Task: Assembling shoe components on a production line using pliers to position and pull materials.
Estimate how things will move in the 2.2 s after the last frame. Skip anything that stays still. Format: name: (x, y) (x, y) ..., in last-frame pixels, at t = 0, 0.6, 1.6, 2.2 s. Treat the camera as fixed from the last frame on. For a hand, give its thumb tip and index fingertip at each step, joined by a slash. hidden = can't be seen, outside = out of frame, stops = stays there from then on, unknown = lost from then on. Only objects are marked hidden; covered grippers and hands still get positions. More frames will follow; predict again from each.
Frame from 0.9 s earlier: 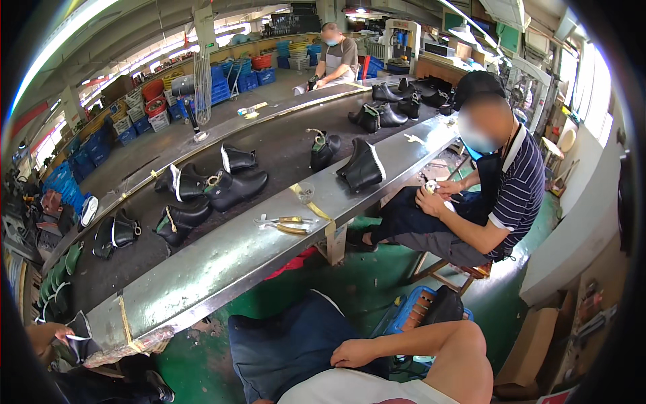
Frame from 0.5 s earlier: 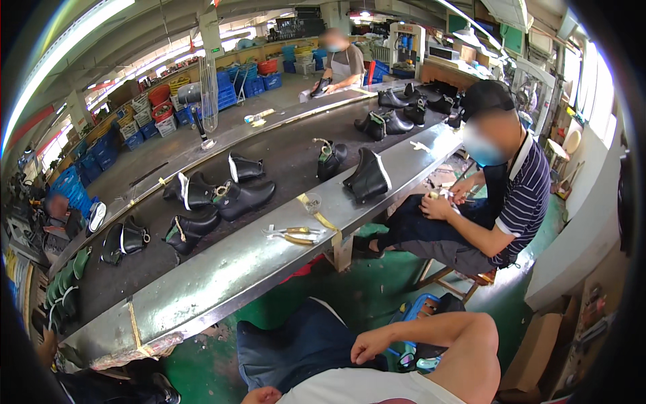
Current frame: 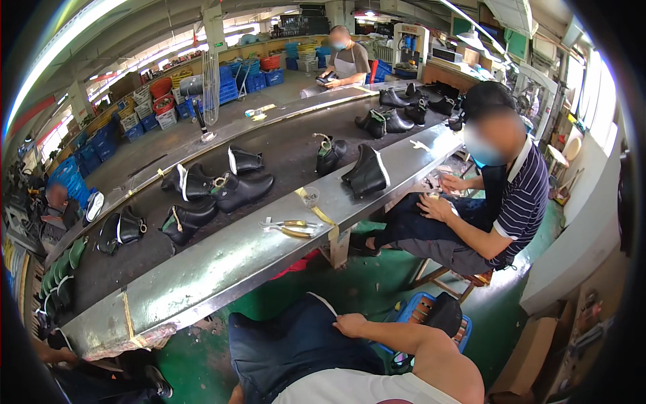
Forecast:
left hand: (229, 375)/(223, 379) (234, 388)/(227, 387) (241, 364)/(236, 364) (166, 283)/(175, 281)
right hand: (333, 326)/(340, 323) (415, 347)/(416, 345) (297, 230)/(292, 212) (299, 234)/(297, 218)

